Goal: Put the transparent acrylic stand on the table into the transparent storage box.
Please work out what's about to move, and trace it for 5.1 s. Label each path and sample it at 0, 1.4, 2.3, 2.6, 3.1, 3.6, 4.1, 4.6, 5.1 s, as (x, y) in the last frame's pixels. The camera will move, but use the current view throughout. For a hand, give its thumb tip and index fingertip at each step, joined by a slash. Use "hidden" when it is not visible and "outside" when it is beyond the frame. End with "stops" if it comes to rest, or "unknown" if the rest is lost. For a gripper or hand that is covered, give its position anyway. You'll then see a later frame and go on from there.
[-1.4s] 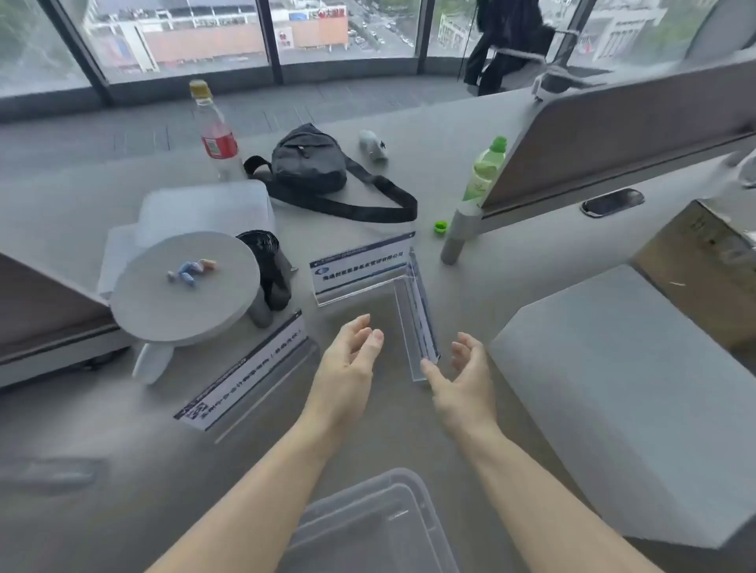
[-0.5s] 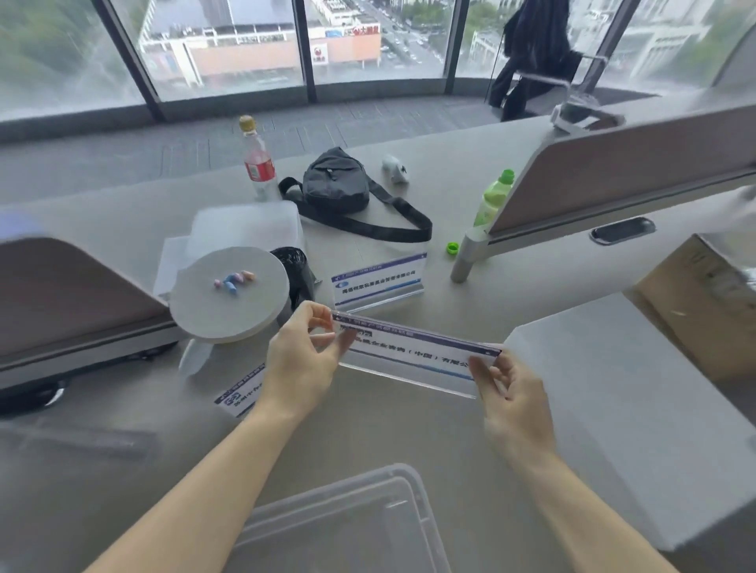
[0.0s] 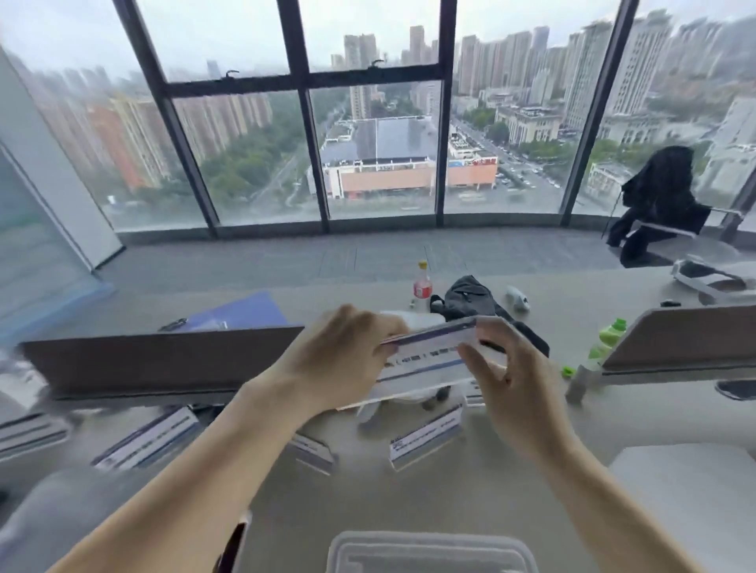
acrylic name card stand: (419, 360) outside outside (46, 570) (51, 563) stops
acrylic name card stand with blue oval logo: (475, 395) (475, 395) (475, 395) (475, 395) (475, 395) (475, 395) (475, 395) (505, 386) (526, 462)
left hand: (395, 340)/(411, 339) outside/(34, 564) outside/(17, 552) (10, 491)/(24, 466) (229, 388)/(238, 363) (437, 394)/(437, 375) (491, 401)/(468, 385) (488, 393)/(468, 381) (506, 474)/(480, 448)
right hand: (460, 344)/(461, 325) outside outside (45, 498)/(76, 478) (332, 412)/(342, 387) (550, 417)/(554, 400) (555, 397)/(555, 393) (536, 388)/(548, 380) (554, 463)/(561, 448)

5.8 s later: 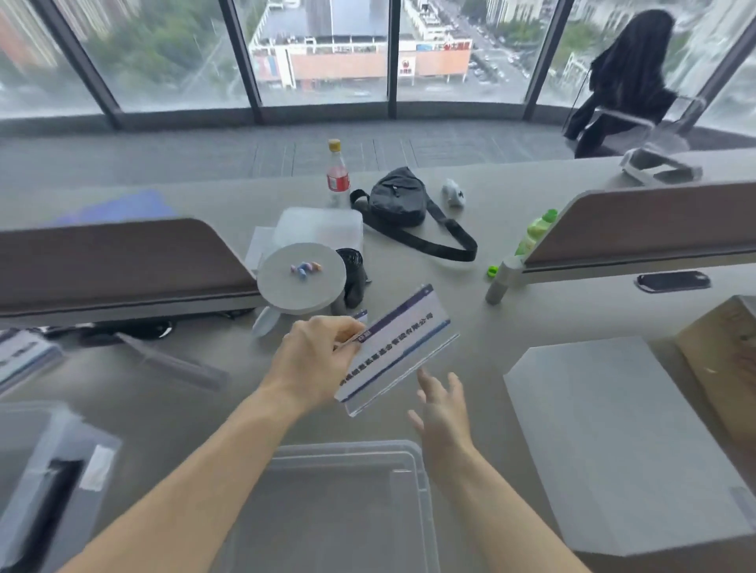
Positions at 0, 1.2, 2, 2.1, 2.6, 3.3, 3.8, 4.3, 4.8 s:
acrylic name card stand with blue oval logo: (396, 350) outside outside outside stops
left hand: (359, 338)/(373, 334) outside outside outside outside outside (74, 349)/(81, 312) (251, 358)/(247, 344) (279, 354)/(278, 355)
right hand: (420, 364)/(448, 363) outside outside outside outside outside (260, 364)/(273, 341) (361, 333)/(370, 325) (354, 332)/(361, 326)

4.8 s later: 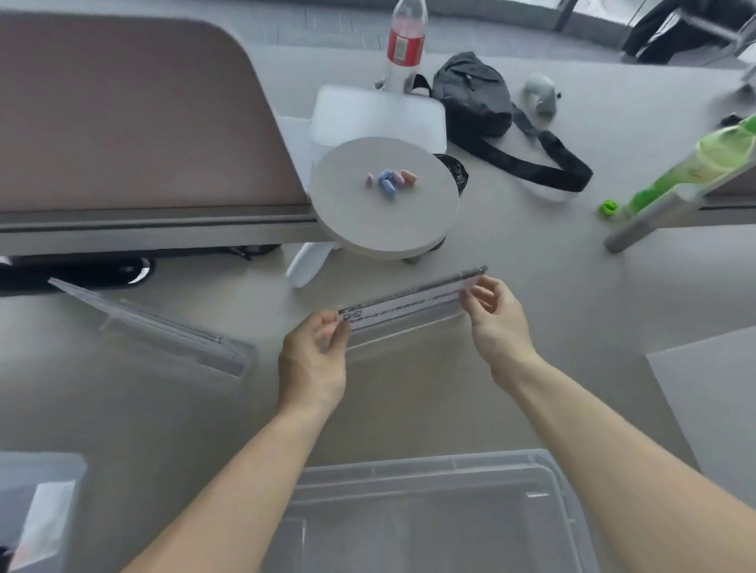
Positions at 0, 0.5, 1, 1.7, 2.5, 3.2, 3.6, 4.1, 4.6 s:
acrylic name card stand with square logo: (409, 310) (401, 335) hidden hidden outside outside outside outside outside
left hand: (346, 322)/(346, 324) (331, 310)/(328, 319) unknown
right hand: (462, 290)/(470, 281) (473, 331)/(468, 336) unknown

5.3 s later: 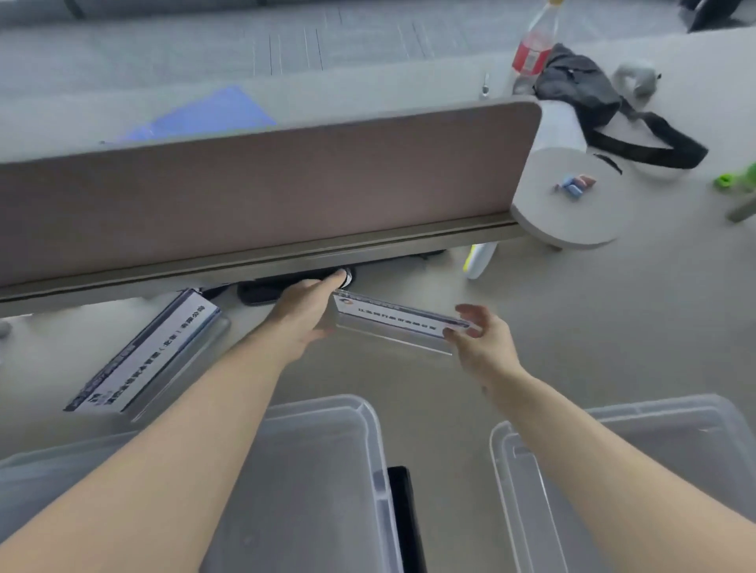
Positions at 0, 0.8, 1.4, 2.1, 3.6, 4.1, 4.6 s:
acrylic name card stand with yellow-blue logo: (398, 323) (342, 206) hidden (241, 558) hidden hidden (247, 516)
left hand: (347, 274)/(344, 291) (186, 56)/(161, 161) unknown
right hand: (445, 331)/(452, 309) (499, 183)/(506, 239) unknown

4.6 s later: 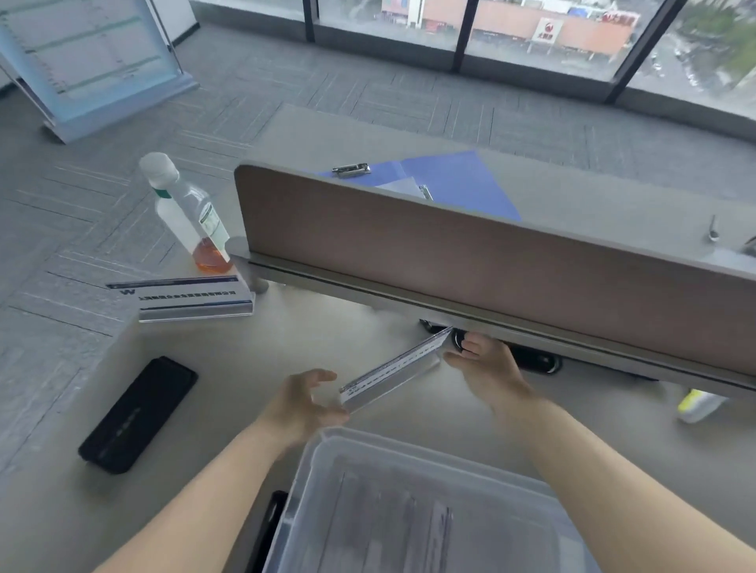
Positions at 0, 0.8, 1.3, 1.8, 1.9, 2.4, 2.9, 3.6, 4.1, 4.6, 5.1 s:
acrylic name card stand: (396, 371) (412, 343) hidden hidden hidden outside outside outside outside (470, 553) (470, 553)
left hand: (347, 419)/(334, 379) (350, 323)/(353, 320) unknown
right hand: (438, 356)/(459, 340) (467, 356)/(470, 357) unknown

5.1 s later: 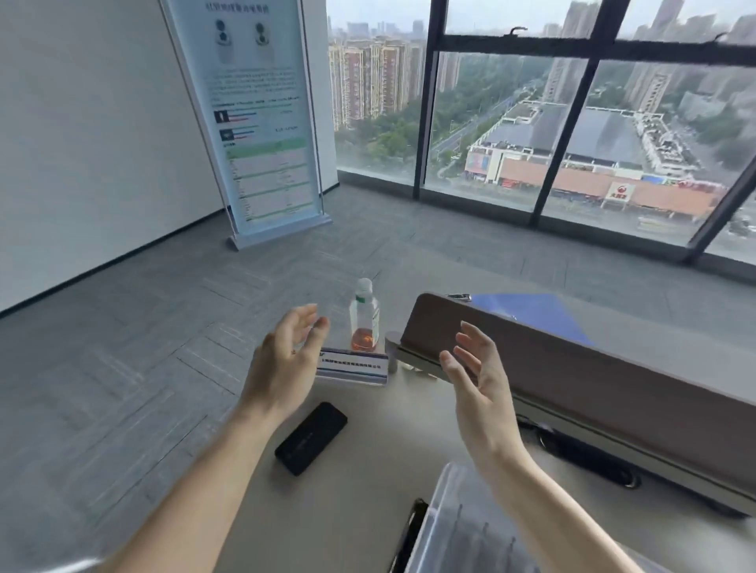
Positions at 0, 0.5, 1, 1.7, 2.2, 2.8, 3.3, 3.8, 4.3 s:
acrylic name card stand with W logo: (352, 366) (352, 366) (350, 364) (352, 325) (487, 302) outside outside outside outside
left hand: (326, 316)/(319, 303) (292, 331)/(288, 327) (320, 356)/(315, 352) (317, 298)/(314, 307) (421, 236)/(410, 253) outside outside outside outside
right hand: (446, 356)/(459, 323) (376, 352)/(393, 342) (376, 364)/(389, 359) (387, 325)/(392, 342) (607, 321)/(586, 325) unknown

